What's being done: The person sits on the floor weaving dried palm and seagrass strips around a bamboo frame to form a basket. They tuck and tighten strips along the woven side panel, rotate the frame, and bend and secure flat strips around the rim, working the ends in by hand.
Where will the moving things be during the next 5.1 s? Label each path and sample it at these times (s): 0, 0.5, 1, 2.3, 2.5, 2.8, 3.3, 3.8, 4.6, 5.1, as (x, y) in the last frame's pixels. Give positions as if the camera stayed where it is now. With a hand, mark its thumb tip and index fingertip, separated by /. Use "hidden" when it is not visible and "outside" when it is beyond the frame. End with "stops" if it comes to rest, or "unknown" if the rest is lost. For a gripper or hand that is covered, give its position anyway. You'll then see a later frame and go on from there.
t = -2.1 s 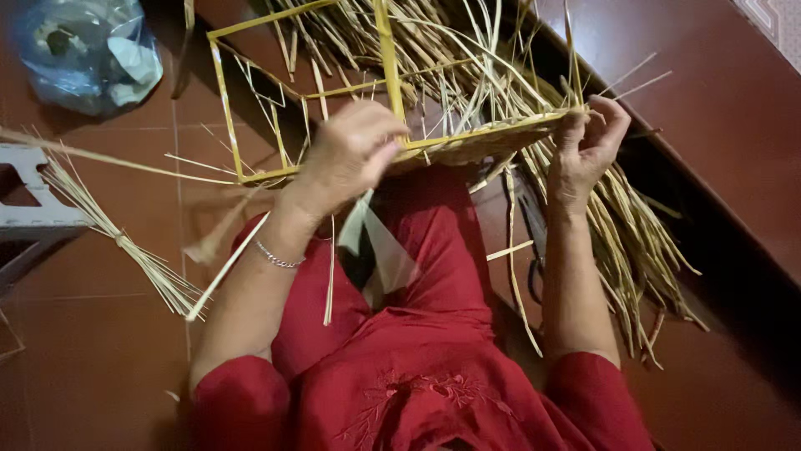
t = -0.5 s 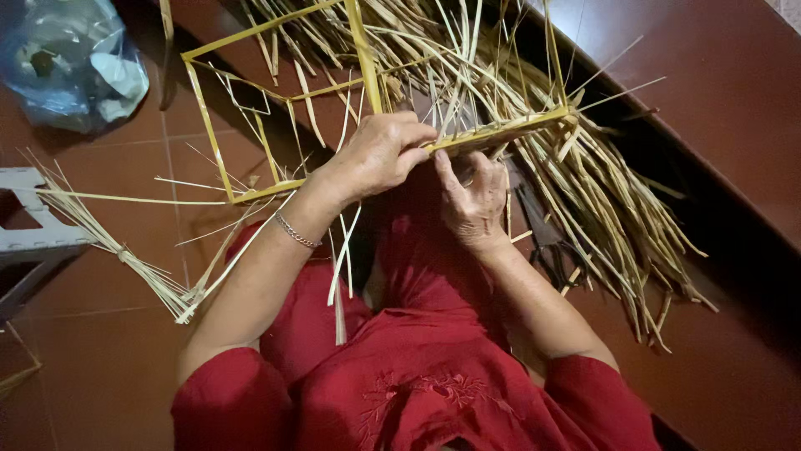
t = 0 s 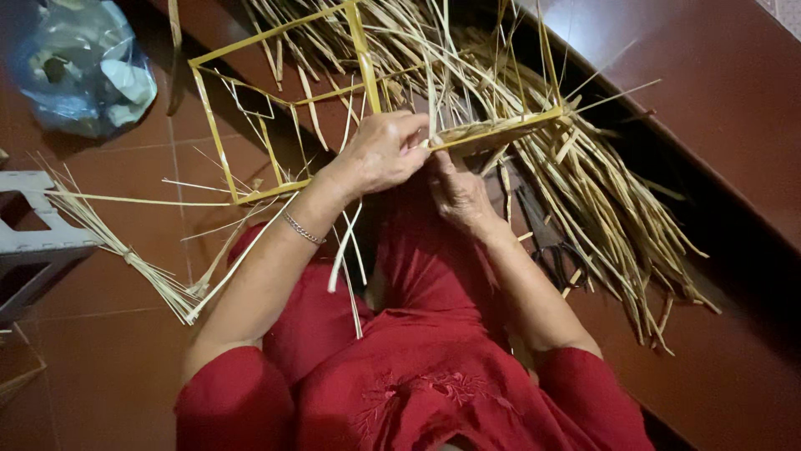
left hand: (424, 146)/(424, 135) (427, 144)/(430, 107) (445, 143)/(440, 139) (435, 134)/(430, 132) (418, 145)/(415, 143) (413, 139)/(411, 141) (409, 133)/(403, 137) (406, 141)/(407, 138) (406, 138)/(403, 139) (386, 126)/(387, 128)
right hand: (438, 181)/(437, 137) (440, 186)/(436, 152) (439, 192)/(436, 158) (456, 164)/(451, 129) (461, 156)/(459, 122) (456, 164)/(459, 125) (450, 161)/(459, 135) (454, 149)/(456, 134) (442, 147)/(439, 143) (435, 150)/(444, 144)

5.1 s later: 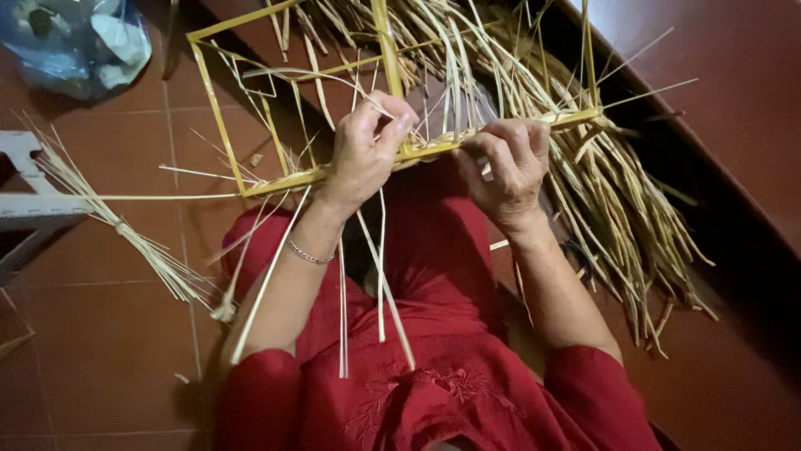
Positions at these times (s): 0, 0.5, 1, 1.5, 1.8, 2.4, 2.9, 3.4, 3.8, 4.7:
yellow basket frame with woven panel: (396, 90) (386, 94) (374, 113) (380, 128) (363, 146) (384, 99) (380, 96) (382, 97) (376, 104) (367, 116)
left hand: (408, 116)/(408, 118) (335, 231)/(321, 197) (249, 247)/(189, 232) (269, 230)/(251, 219) (266, 290)/(211, 254) (321, 157)/(326, 155) (314, 149)/(312, 144) (318, 146)/(307, 136) (313, 170)/(301, 150) (268, 196)/(260, 200)
right hand: (460, 146)/(473, 141) (450, 160)/(455, 157) (408, 157)/(423, 165) (414, 200)/(429, 173) (359, 244)/(350, 198) (335, 162)/(341, 154) (333, 199)/(344, 182) (316, 155)/(330, 159) (315, 194)/(329, 173) (322, 209)/(316, 194)

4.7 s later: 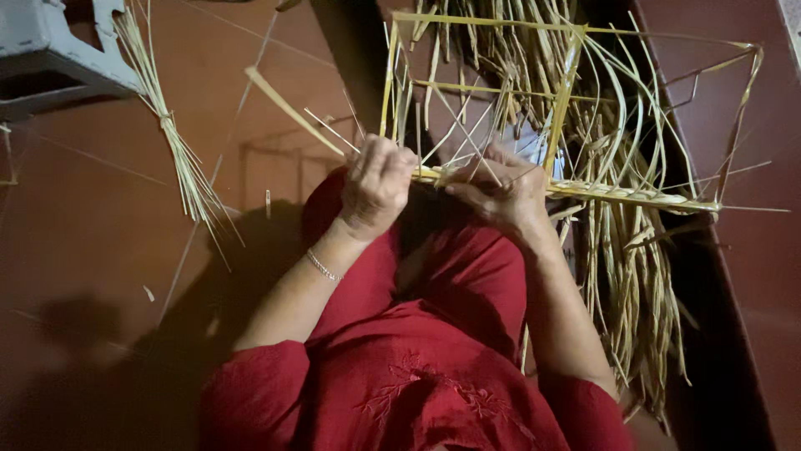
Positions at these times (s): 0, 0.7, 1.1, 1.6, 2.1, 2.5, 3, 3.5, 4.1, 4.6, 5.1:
yellow basket frame with woven panel: (557, 128) (567, 160) (569, 160) (573, 162) (570, 161) (569, 162) (569, 171) (570, 161) (571, 154) (577, 142) (575, 154)
left hand: (410, 154)/(408, 154) (413, 213)/(410, 237) (427, 241)/(409, 251) (424, 207)/(431, 193) (430, 173)/(434, 153) (423, 174)/(431, 169) (438, 205)/(439, 194) (452, 162)/(448, 163) (451, 162)/(449, 154) (451, 158)/(447, 150) (404, 202)/(402, 134)
right hand: (453, 189)/(457, 173) (443, 211)/(457, 205) (445, 211)/(465, 205) (448, 207)/(460, 198) (457, 185)/(460, 184) (455, 195)/(460, 192) (469, 223)/(473, 213) (470, 188)/(475, 189) (483, 175)/(487, 170) (495, 127)/(504, 117) (474, 234)/(496, 162)

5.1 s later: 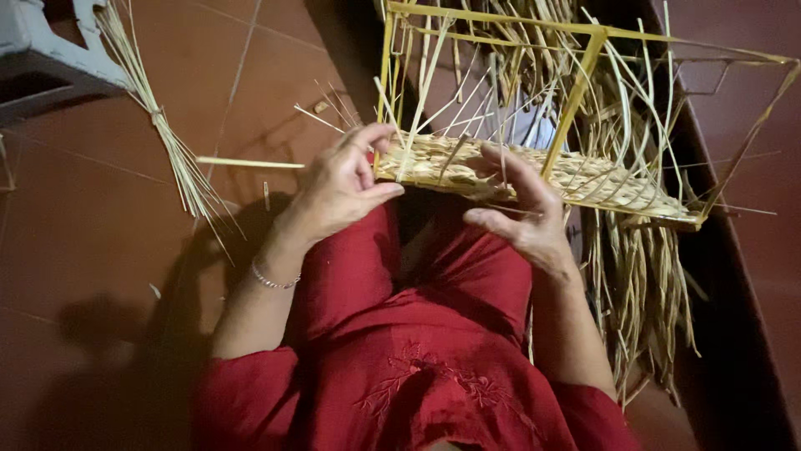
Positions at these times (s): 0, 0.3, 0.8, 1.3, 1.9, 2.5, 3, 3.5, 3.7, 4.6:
left hand: (399, 192)/(393, 126) (425, 199)/(419, 97) (471, 212)/(488, 153) (458, 185)/(458, 178) (422, 200)/(414, 193) (423, 196)/(426, 183) (450, 171)/(478, 168) (464, 175)/(463, 169) (461, 160)/(463, 159) (469, 69)/(483, 39)
right hand: (468, 219)/(485, 148) (440, 193)/(466, 128) (439, 183)/(444, 156) (452, 199)/(468, 173) (458, 202)/(464, 201) (468, 190)/(477, 201) (475, 191)/(479, 201) (489, 204)/(503, 200) (539, 178)/(536, 169) (523, 189)/(529, 179)

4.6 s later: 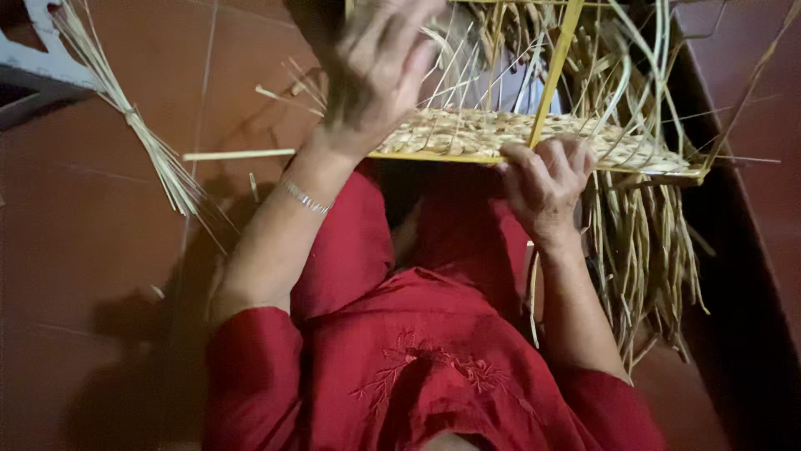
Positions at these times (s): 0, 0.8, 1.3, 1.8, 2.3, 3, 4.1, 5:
yellow basket frame with woven panel: (538, 93) (553, 80) (556, 76) (564, 93) (562, 104) (572, 85) (520, 94) (516, 76)
left hand: (424, 36)/outside (407, 131)/(414, 106) (406, 122)/(412, 101) (437, 172)/(441, 172) (586, 152)/(582, 144) (575, 171)/(569, 134) (444, 218)/(437, 198) (296, 1)/outside
right hand: (501, 161)/(506, 150) (517, 134)/(521, 117) (504, 122)/(514, 97) (598, 182)/(604, 171) (579, 174)/(609, 153) (679, 92)/(668, 83) (634, 155)/(654, 134) (773, 21)/(781, 7)

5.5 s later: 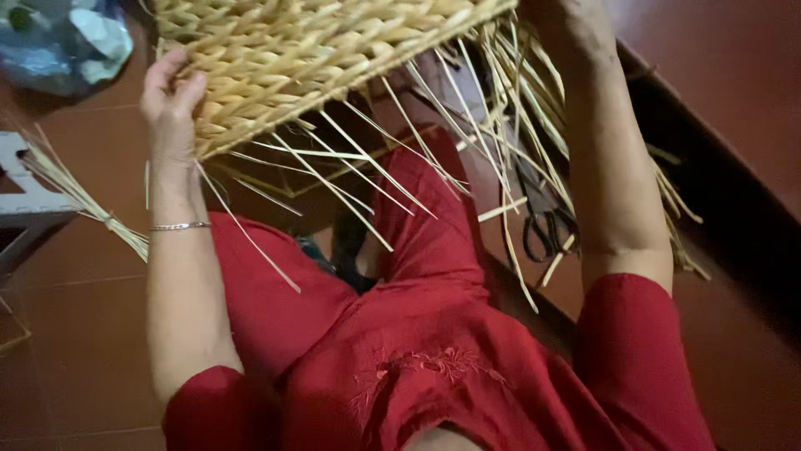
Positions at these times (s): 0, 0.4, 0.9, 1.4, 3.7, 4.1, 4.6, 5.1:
yellow basket frame with woven panel: (350, 56) (346, 71) (355, 66) (365, 36) hidden hidden (346, 46) (349, 44)
left hand: (200, 70)/(183, 45) (202, 69)/(186, 53) (205, 71)/(200, 54) (355, 40)/outside unknown

